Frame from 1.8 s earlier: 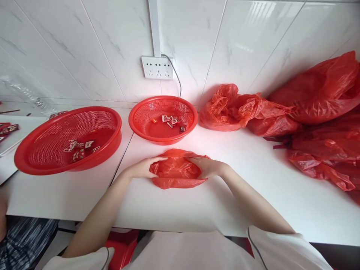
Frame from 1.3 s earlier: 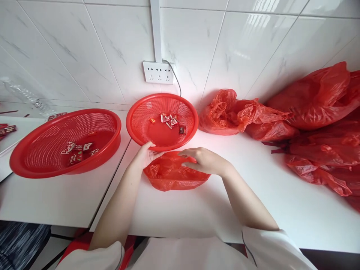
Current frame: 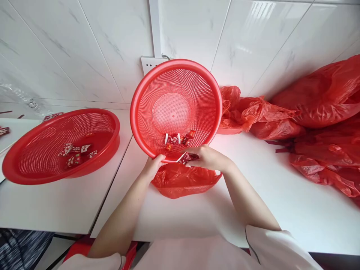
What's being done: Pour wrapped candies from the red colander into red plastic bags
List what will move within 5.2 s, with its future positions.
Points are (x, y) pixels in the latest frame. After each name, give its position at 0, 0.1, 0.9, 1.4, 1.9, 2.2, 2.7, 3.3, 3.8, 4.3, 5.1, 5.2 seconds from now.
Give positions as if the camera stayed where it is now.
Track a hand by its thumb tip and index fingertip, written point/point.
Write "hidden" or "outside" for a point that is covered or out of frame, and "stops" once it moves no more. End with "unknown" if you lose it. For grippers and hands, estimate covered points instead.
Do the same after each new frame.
red plastic colander: (175, 112) (176, 111) (170, 108) (182, 111) (175, 109) (168, 108) (170, 110) (183, 114) (181, 115) (174, 113) (183, 115) (183, 115)
dark red candy packet: (186, 158) (185, 161) (186, 171) (186, 171) (186, 171) (186, 171) (186, 171) hidden hidden hidden hidden hidden
small orange-red candy: (168, 147) (168, 147) (182, 151) (179, 178) (179, 178) (179, 178) (179, 178) hidden hidden hidden hidden hidden
red and white candy packet: (172, 139) (173, 139) (172, 137) (178, 140) (181, 146) (191, 142) (194, 142) (192, 178) stops
small orange-red candy: hidden hidden hidden hidden hidden (178, 139) (179, 140) (187, 144) (178, 154) (184, 179) stops
dark brown wrapped candy: hidden hidden hidden hidden hidden hidden hidden hidden hidden (185, 142) (187, 149) (187, 151)
small orange-red candy: (191, 133) (192, 134) (191, 131) (199, 136) (193, 134) (195, 135) (198, 136) (202, 138) (197, 138) (194, 135) stops
left hand: (167, 155)/(169, 149) (167, 155)/(170, 150) (164, 154)/(166, 147) (168, 156)/(170, 151) (164, 154)/(167, 150) (161, 152)/(162, 152) (162, 152)/(161, 155) (169, 157)/(171, 156) (168, 156)/(170, 156) (165, 154)/(167, 155) (169, 157)/(170, 158) (169, 157)/(171, 157)
right hand: (187, 165)/(180, 156) (186, 169)/(179, 158) (185, 151)/(177, 145) (181, 151)/(180, 136) (181, 154)/(175, 143) (190, 140)/(187, 134) (192, 140)/(188, 134) (188, 147)/(187, 144) (181, 158)/(176, 157) (190, 156)/(188, 162) (191, 146)/(184, 145) (191, 146)/(185, 145)

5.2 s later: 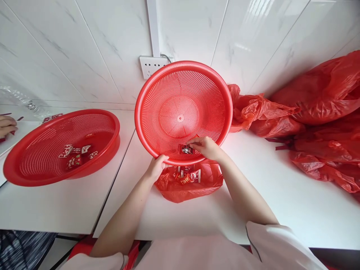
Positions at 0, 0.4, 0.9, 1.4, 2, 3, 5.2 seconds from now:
red plastic colander: (183, 114) (177, 112) (183, 112) (173, 108) (170, 107) (186, 68) (37, 167)
dark brown wrapped candy: (187, 150) (186, 164) (182, 179) stops
small orange-red candy: (192, 136) (191, 137) (193, 146) (184, 147) (182, 164) hidden hidden
left hand: (169, 156)/(171, 156) (167, 155)/(171, 154) (170, 157)/(171, 156) (166, 154)/(171, 149) (165, 153)/(173, 151) (132, 146)/(109, 139) (152, 152)/(153, 151)
right hand: (191, 145)/(185, 144) (190, 155)/(186, 158) (190, 150)/(186, 145) (186, 150)/(182, 144) (185, 159)/(180, 160) (215, 132)/(221, 124) (141, 151)/(136, 149)

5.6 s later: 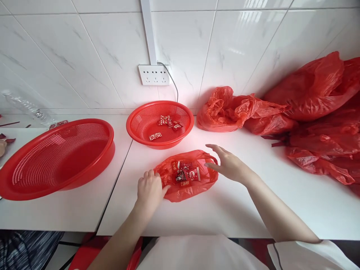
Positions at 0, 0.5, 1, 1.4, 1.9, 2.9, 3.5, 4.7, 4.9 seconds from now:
red plastic bag: (186, 175) (194, 165) (191, 163) (186, 163) (183, 159) (189, 156) (195, 178) (340, 135) (346, 142)
left hand: (167, 184)/(159, 183) (145, 138)/(147, 127) (202, 121)/(192, 136) (180, 125)/(188, 133) (172, 136)/(189, 133) (146, 152)/(138, 159) (150, 158)/(155, 161) (155, 160)/(155, 164) (155, 161)/(155, 164)
right hand: (208, 163)/(206, 147) (233, 131)/(231, 132) (196, 125)/(185, 123) (202, 136)/(203, 132) (194, 129)/(186, 124) (231, 134)/(230, 135) (204, 168)/(199, 152) (327, 123)/(327, 125) (288, 114)/(287, 115)

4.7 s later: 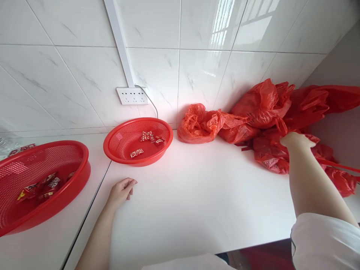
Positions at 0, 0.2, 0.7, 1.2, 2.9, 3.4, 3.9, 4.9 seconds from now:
red plastic bag: (228, 121) (230, 121) (232, 109) (176, 150) hidden (168, 182) (162, 194) (158, 196)
left hand: (136, 181)/(136, 185) (136, 182)/(136, 185) (136, 182)/(136, 186) (164, 200)/(170, 190) (141, 191)/(145, 176) (158, 188)/(161, 189) (139, 209)/(155, 191) (150, 210)/(145, 182)
right hand: (278, 132)/(278, 134) (250, 126)/(250, 127) (247, 112)/(248, 106) (215, 127)/(210, 118) unknown

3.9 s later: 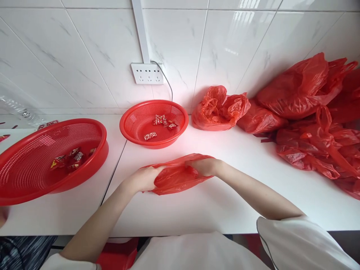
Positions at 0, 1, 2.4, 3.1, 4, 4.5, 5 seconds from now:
red plastic colander: (154, 124) (154, 124) (158, 117) (172, 113) (178, 116) (179, 118) (170, 116)
dark red candy packet: hidden hidden (168, 121) (169, 149) (175, 171) stops
red patterned candy packet: hidden hidden (157, 116) (169, 139) (171, 142) (178, 139) (186, 135)
white and red patterned candy packet: (150, 136) (150, 136) (152, 135) (162, 140) (165, 141) (167, 143) (162, 140)
left hand: (154, 185)/(168, 171) (163, 188)/(158, 162) (156, 151)/(160, 149) (166, 157)/(167, 149) (168, 159)/(171, 155) (168, 158)/(171, 158) (163, 155)/(165, 152)
right hand: (197, 174)/(187, 169) (190, 187)/(179, 161) (183, 149)/(178, 147) (172, 154)/(166, 146) (176, 149)/(173, 142) (181, 137)/(180, 136) (185, 140)/(188, 134)

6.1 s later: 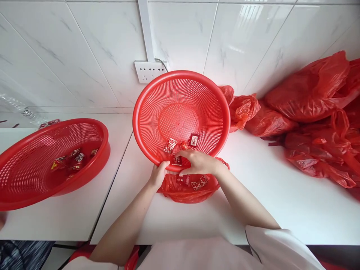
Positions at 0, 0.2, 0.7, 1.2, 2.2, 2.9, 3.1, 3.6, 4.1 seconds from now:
red plastic colander: (181, 121) (176, 119) (173, 116) (173, 116) (173, 114) (176, 115) (177, 115) (177, 116) (180, 118)
dark red and white candy packet: (178, 159) (181, 154) (188, 169) (191, 187) (191, 187) (191, 187) (191, 187) hidden hidden
white and red patterned candy packet: (170, 146) (167, 144) (165, 142) (175, 154) (184, 151) (182, 155) (182, 155) (182, 186) (182, 186)
small orange-red candy: (184, 145) (181, 143) (180, 142) (180, 142) (180, 142) (182, 144) (182, 144) (183, 143) (186, 160)
right hand: (180, 175)/(175, 159) (183, 159)/(185, 163) (189, 167)/(188, 166) (175, 162)/(170, 149) (186, 151)/(181, 141) (184, 157)/(185, 154) (186, 156)/(185, 156) (185, 168)/(177, 160) (187, 170)/(178, 161)

